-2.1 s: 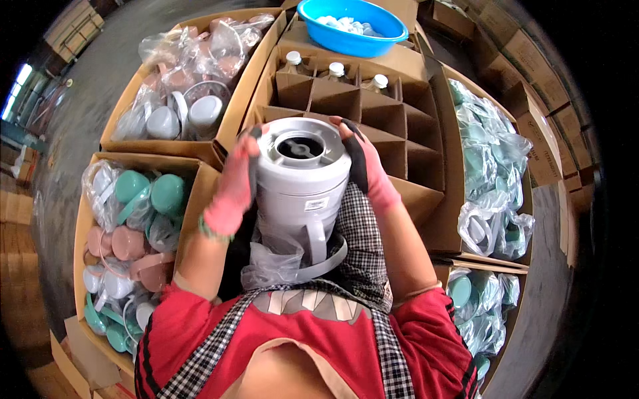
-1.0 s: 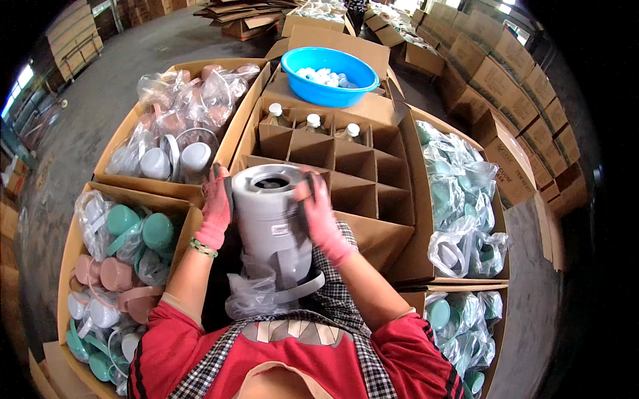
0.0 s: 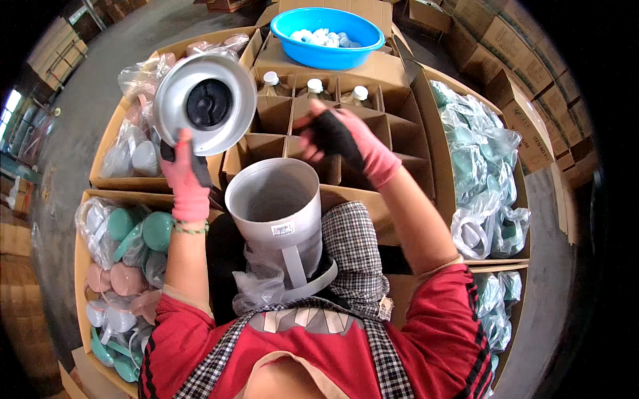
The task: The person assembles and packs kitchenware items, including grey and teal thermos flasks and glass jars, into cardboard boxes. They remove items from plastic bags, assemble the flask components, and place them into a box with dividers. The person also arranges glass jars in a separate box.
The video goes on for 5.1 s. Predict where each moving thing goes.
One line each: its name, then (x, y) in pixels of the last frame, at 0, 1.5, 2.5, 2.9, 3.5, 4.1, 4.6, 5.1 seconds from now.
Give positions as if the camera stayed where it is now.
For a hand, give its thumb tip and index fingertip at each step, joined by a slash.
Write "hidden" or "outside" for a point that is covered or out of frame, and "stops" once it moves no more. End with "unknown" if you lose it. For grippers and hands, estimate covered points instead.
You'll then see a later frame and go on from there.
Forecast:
grey flask base cap: (207, 104) (217, 143) (208, 197) (196, 211) (222, 146) (286, 158) (279, 168) (283, 160)
silver glass flask liner: (356, 101) (391, 78) (279, 138) (275, 170) (286, 185) hidden hidden hidden
left hand: (190, 135)/(179, 126) (209, 158)/(216, 144) (182, 160)/(188, 147) (208, 171)/(215, 156) (189, 157)/(182, 134) (275, 191)/(251, 157) (253, 192)/(243, 155) (233, 154)/(255, 150)
right hand: (316, 101)/(297, 128) (420, 68)/(430, 53) (310, 144)/(311, 120) (306, 183)/(294, 149) (295, 131)/(275, 135) (325, 134)/(306, 136) (319, 157)/(313, 148) (318, 150)/(318, 140)

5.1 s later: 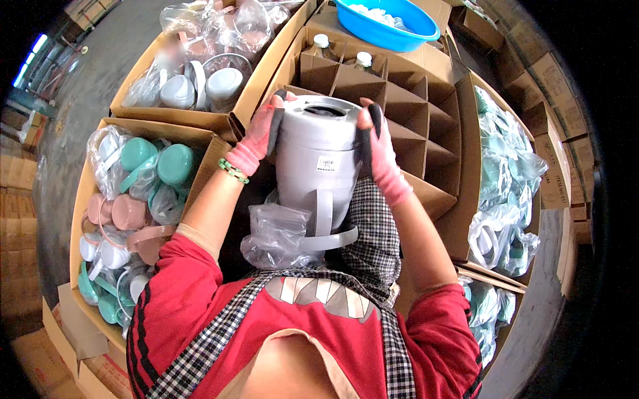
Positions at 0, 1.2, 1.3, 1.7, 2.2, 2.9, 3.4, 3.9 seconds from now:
grey thermos flask body: (316, 178) (319, 179) (318, 179) (317, 181) (319, 180) (317, 191) (314, 188) (314, 184)
grey flask base cap: (321, 115) (330, 113) (328, 115) (323, 120) (326, 120) (324, 133) (320, 129) (320, 127)
left hand: (271, 98)/(292, 100) (319, 145)/(315, 106) (308, 127)/(305, 99) (276, 92)/(295, 110) (277, 78)/(300, 84) (282, 99)/(302, 113) (299, 99)/(309, 102) (281, 100)/(289, 100)
right hand: (361, 112)/(359, 105) (368, 98)/(346, 96) (364, 104)/(347, 99) (359, 111)/(341, 103) (377, 104)/(371, 100) (348, 106)/(326, 106) (364, 109)/(345, 115) (371, 107)/(356, 112)

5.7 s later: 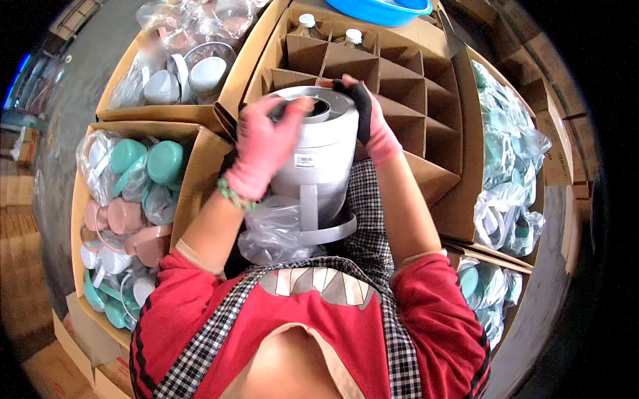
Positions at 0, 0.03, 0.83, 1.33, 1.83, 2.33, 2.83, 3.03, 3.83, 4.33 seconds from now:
grey thermos flask body: (312, 175) (304, 172) (300, 184) (297, 178) (301, 173) (329, 165) (320, 181) (306, 184) (320, 170) (304, 185)
grey flask base cap: (315, 110) (304, 107) (327, 139) (324, 138) (315, 130) (341, 118) (347, 110) (312, 121) (313, 108) (305, 107)
clear plastic bag: (272, 231) (272, 231) (272, 231) (272, 231) (272, 231) (272, 231) (132, 189) (143, 175) (162, 209) (210, 230)
left hand: (284, 100)/(279, 106) (273, 97)/(271, 106) (276, 100)/(299, 108) (271, 100)/(307, 108) (276, 92)/(303, 101) (289, 172)/(283, 144) unknown
right hand: (345, 83)/(329, 88) (337, 92)/(323, 91) (344, 148)/(331, 128) (360, 146)/(339, 145) (304, 124)/(326, 118) (331, 220)/(327, 217) (335, 228)/(333, 219) (320, 240)/(320, 228) (333, 214)/(323, 205) (307, 320)/(301, 302)

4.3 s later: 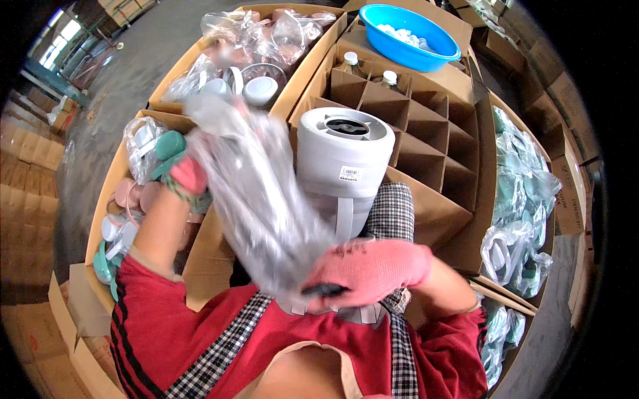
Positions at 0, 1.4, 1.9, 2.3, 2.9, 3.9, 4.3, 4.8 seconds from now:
grey thermos flask body: (339, 185) (390, 188) (376, 132) (331, 189) (389, 214) (440, 90) (573, 191) (556, 253)
grey flask base cap: (346, 130) (440, 135) hidden hidden hidden hidden hidden hidden
clear plastic bag: (260, 199) (390, 133) (425, 174) (365, 206) (379, 240) (449, 130) (567, 222) (543, 269)
left hand: (215, 120)/(244, 109) (243, 200)/(253, 195) (294, 187)/(293, 141) (267, 235)/(223, 158) (359, 168)/(454, 157) unknown
right hand: (321, 301)/(318, 288) (373, 193)/(377, 185) (413, 175)/(428, 164) (376, 210)/(377, 178) (411, 228)/(422, 203) (493, 258)/(510, 261) (484, 264)/(497, 265) (485, 265)/(505, 264)

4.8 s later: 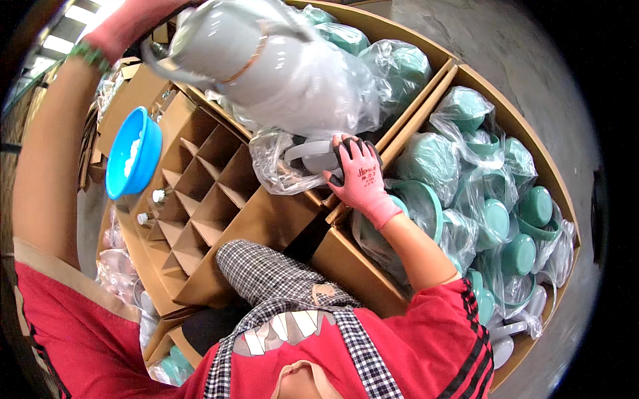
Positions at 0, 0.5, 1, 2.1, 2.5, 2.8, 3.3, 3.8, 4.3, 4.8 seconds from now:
grey thermos flask body: (280, 75) (350, 96) (353, 106) stops
clear plastic bag: (319, 95) (365, 109) (356, 111) (356, 111) hidden hidden hidden hidden hidden hidden
teal thermos flask body: (429, 163) (429, 163) (429, 163) (262, 8) (128, 321) (179, 340) (196, 280) (189, 317) (197, 317) (211, 291)
clear plastic bag: (429, 168) (429, 168) (429, 168) (268, 34) (125, 329) (170, 347) (221, 316) (233, 316) (223, 321) (220, 337)
left hand: (200, 3)/outside (349, 82)/(333, 61) (250, 258)/(252, 234) (211, 314)/(200, 304) (150, 340)/(120, 318) (226, 369)/(186, 355) (251, 337)/(215, 325) (241, 347)/(228, 339) (240, 346)/(219, 338) (224, 349)/(219, 342)
right hand: (323, 176)/(331, 141) (324, 178)/(331, 147) (356, 148)/(361, 129) outside (32, 283)/(15, 260) (112, 340)/(93, 334) (262, 352)/(213, 323) (140, 359)/(98, 325) (150, 370)/(116, 341) (243, 343)/(240, 343)

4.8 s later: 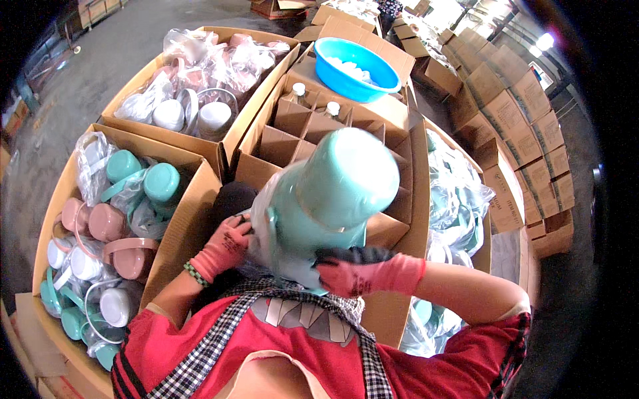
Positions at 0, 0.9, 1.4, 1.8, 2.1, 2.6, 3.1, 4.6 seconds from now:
teal thermos flask body: (319, 209) (339, 141) (302, 200) (316, 209) (294, 214) (303, 212) (309, 215) (302, 213)
teal flask base cap: hidden (377, 65) (303, 152) (348, 162) (309, 162) (317, 154) (319, 153) (265, 108)
clear plastic bag: (275, 234) (292, 243) (265, 272) stops
left hand: (245, 240)/(251, 231) (302, 284)/(295, 269) (278, 218)/(260, 189) (337, 146)/(324, 151) (288, 141)/(287, 138) (326, 179)/(322, 154) (323, 168)/(310, 144) (255, 117)/(257, 112)
right hand: (335, 277)/(330, 273) (329, 225)/(335, 208) (295, 285)/(296, 262) (371, 148)/(347, 147) (366, 159)/(343, 153) (360, 156)/(352, 150) (359, 149)/(349, 149) (347, 108)/(351, 88)

